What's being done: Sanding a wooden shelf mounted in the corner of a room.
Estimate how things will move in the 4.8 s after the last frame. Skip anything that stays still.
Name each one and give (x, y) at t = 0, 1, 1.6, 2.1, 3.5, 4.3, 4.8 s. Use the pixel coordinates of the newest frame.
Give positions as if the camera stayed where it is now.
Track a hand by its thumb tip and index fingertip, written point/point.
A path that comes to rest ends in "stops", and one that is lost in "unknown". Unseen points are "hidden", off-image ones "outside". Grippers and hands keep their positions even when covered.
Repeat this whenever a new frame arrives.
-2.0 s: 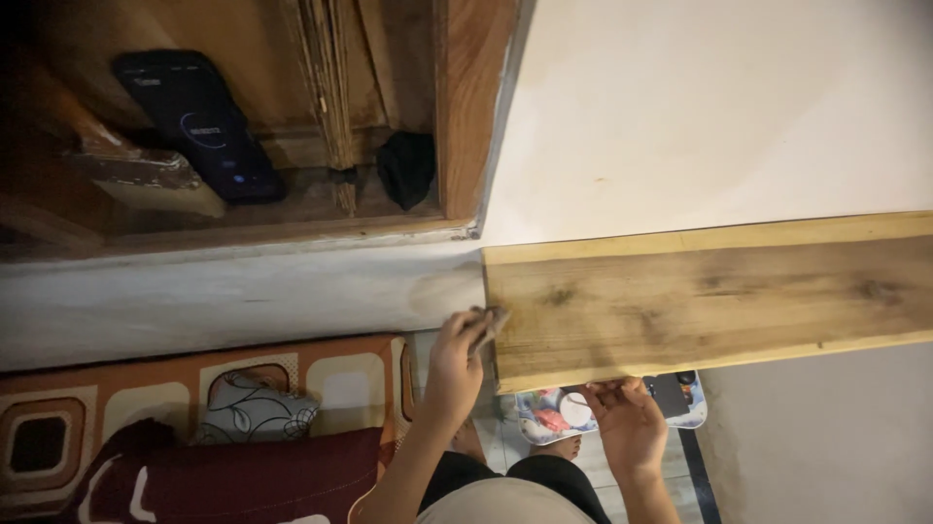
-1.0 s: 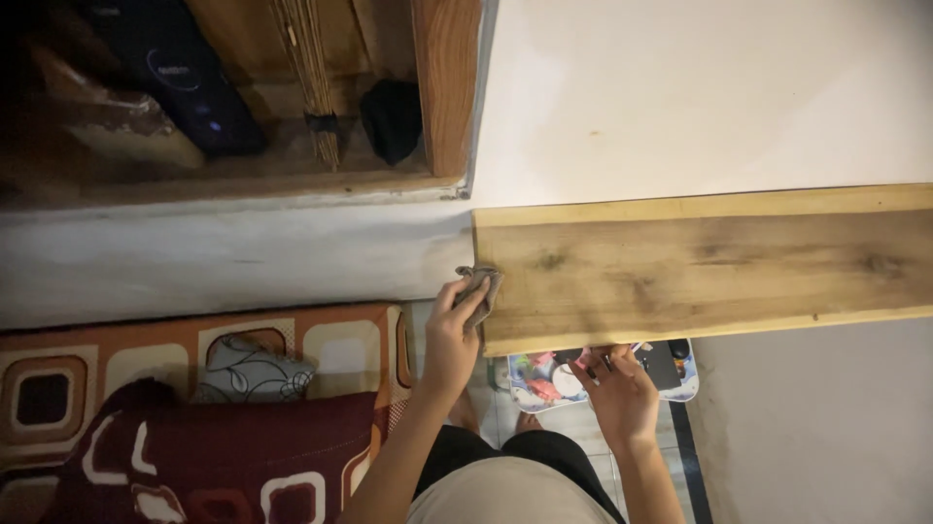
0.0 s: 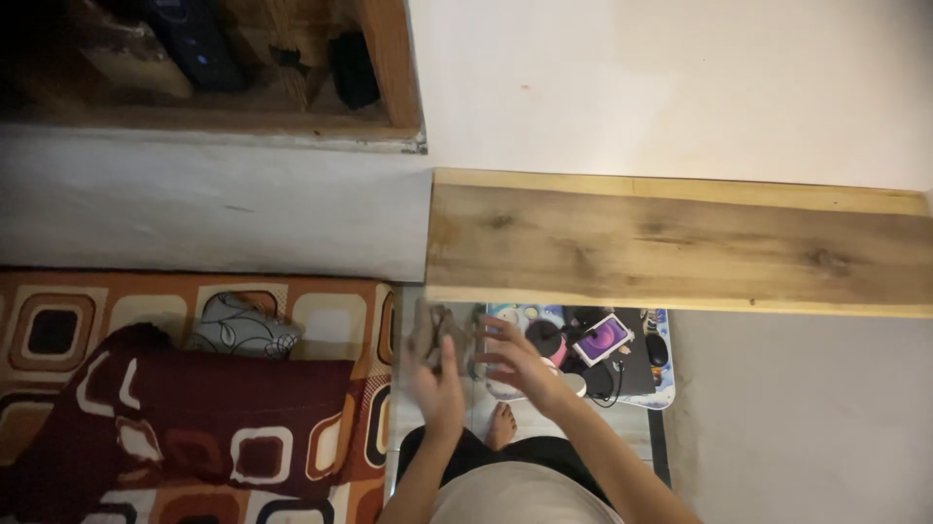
crumpled gray-brown sandpaper: (440, 338) (492, 321) (472, 328) (510, 352) (734, 339) (637, 346) (704, 350)
left hand: (445, 342)/(434, 324) (415, 274)/(420, 280) (443, 280)/(445, 275) (449, 288)/(451, 282) (447, 292)/(428, 286) (575, 317)/(570, 329) (579, 319)/(581, 328)
right hand: (497, 344)/(484, 322) (496, 320)/(497, 313) (485, 317)/(476, 310) (534, 353)/(527, 343) (758, 360)/(747, 357) (660, 338)/(643, 335) (734, 348)/(719, 341)

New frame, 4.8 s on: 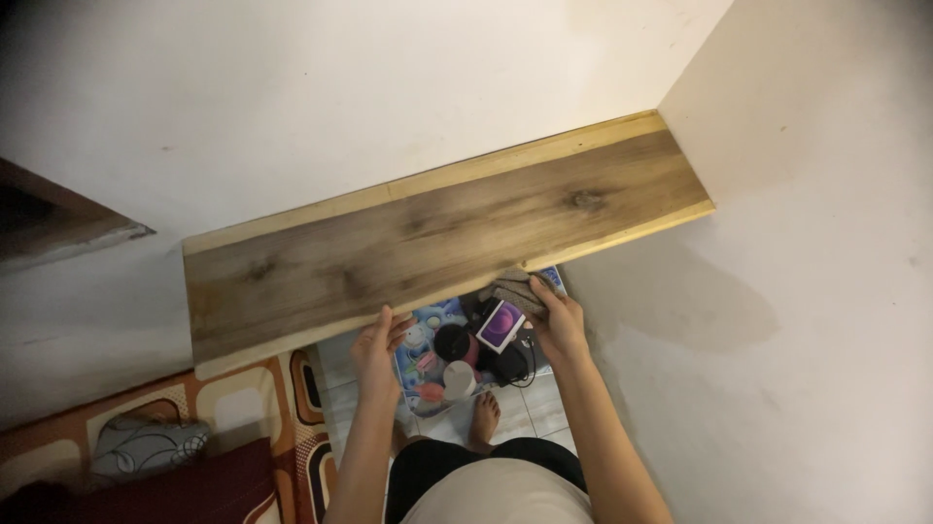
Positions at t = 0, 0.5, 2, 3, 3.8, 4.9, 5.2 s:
crumpled gray-brown sandpaper: (519, 293) (662, 264) (489, 187) (335, 245) (434, 194) (325, 276) (306, 313)
left hand: (386, 311)/(398, 318) (400, 317)/(422, 322) unknown
right hand: (538, 282)/(532, 278) (662, 265)/(667, 259) (489, 196)/(496, 181) (352, 265)/(337, 239) (452, 213)/(426, 191) (330, 310)/(308, 287) (324, 337)/(303, 310)

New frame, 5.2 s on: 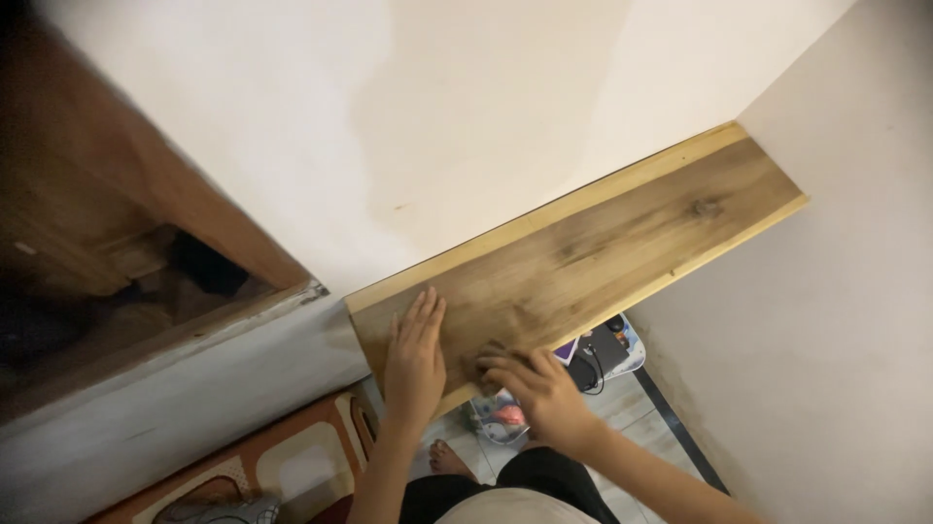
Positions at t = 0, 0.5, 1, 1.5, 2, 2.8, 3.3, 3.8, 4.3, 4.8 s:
crumpled gray-brown sandpaper: (496, 368) (547, 338) (615, 241) (588, 279) (575, 229) (521, 263) (570, 208) (538, 220) (497, 240) (564, 228)
left hand: (433, 335)/(441, 301) (473, 320)/(465, 293) (567, 300)/(543, 259) (573, 303)/(532, 258) (571, 308)/(535, 265) (569, 357)/(530, 276) (567, 361)/(528, 273) (551, 369)/(523, 284) (544, 361)/(528, 296) (552, 367)/(526, 277)
right hand: (517, 389)/(496, 365) (565, 367)/(544, 342) (622, 251)/(610, 236) (595, 303)/(582, 287) (569, 242)/(568, 221) (518, 273)/(521, 254) (562, 223)/(563, 202) (538, 240)/(541, 235) (506, 262)/(490, 245) (572, 251)/(569, 230)

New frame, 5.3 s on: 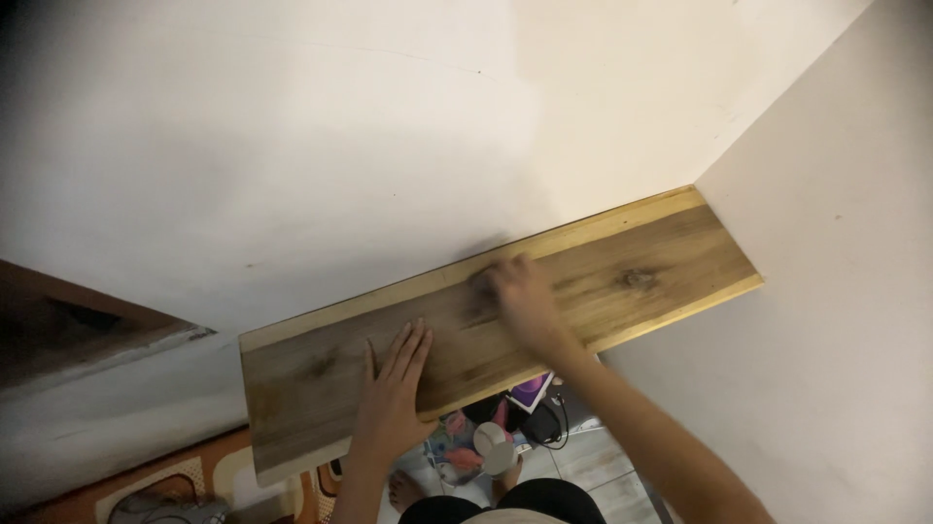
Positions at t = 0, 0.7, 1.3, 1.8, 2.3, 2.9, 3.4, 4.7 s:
crumpled gray-brown sandpaper: (491, 287) (582, 259) (662, 260) (642, 288) (626, 320) (653, 264) (650, 307) (672, 314)
left hand: (455, 421)/(431, 326) (530, 392)/(524, 313) (535, 382)/(548, 306) (532, 383)/(546, 307) (530, 381)/(548, 307) (538, 384)/(546, 310) (532, 384)/(545, 307) (522, 380)/(547, 305)
right hand: (511, 297)/(494, 273) (593, 268)/(581, 251) (670, 271)/(669, 251) (646, 308)/(647, 288) (626, 332)/(627, 306) (654, 266)/(654, 254) (654, 313)/(656, 299) (668, 315)/(669, 302)

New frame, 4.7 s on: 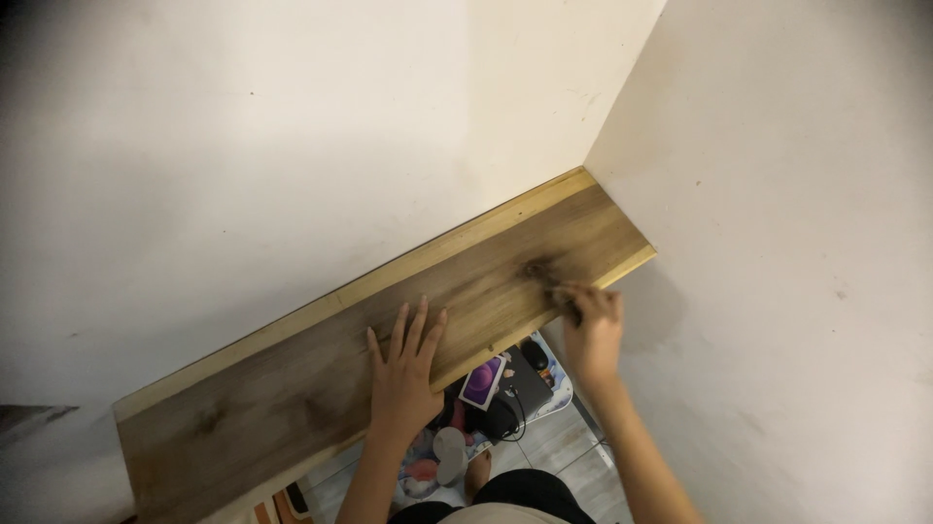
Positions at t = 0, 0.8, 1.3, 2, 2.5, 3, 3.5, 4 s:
crumpled gray-brown sandpaper: (567, 300) (513, 308) (362, 364) (222, 397) (160, 412) (251, 325) (234, 390) (289, 351)
left hand: (434, 389)/(445, 309) (427, 399)/(426, 331) (336, 454)/(332, 388) (248, 499)/(214, 434) (231, 506)/(207, 450) (224, 501)/(197, 441) (240, 497)/(195, 444) (267, 450)/(230, 412)
right hand: (564, 302)/(562, 288) (504, 315)/(508, 315) (368, 379)/(357, 355) (219, 405)/(214, 386) (181, 435)/(145, 413) (272, 345)/(244, 333) (246, 368)/(243, 338) (280, 374)/(272, 342)

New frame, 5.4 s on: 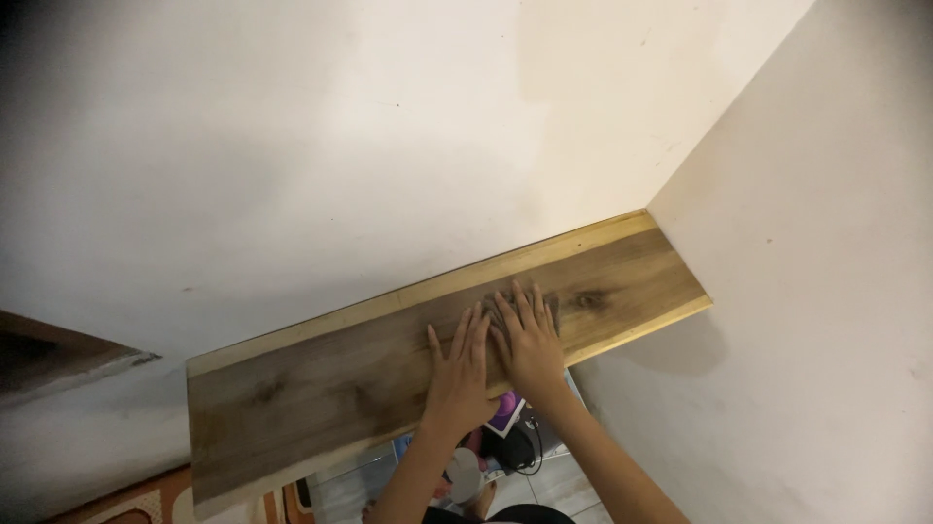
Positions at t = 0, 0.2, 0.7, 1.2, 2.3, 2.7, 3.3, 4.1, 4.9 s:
crumpled gray-brown sandpaper: (519, 309) (524, 305) (587, 265) (563, 285) (527, 304) (531, 304) (582, 306) (588, 292) (540, 335)
right hand: (496, 330)/(499, 294) (505, 319)/(507, 286) (558, 283)/(574, 246) (544, 293)/(554, 265) (506, 321)/(509, 290) (535, 305)/(534, 282) (557, 317)/(570, 287) (567, 299)/(572, 282) (526, 341)/(529, 319)

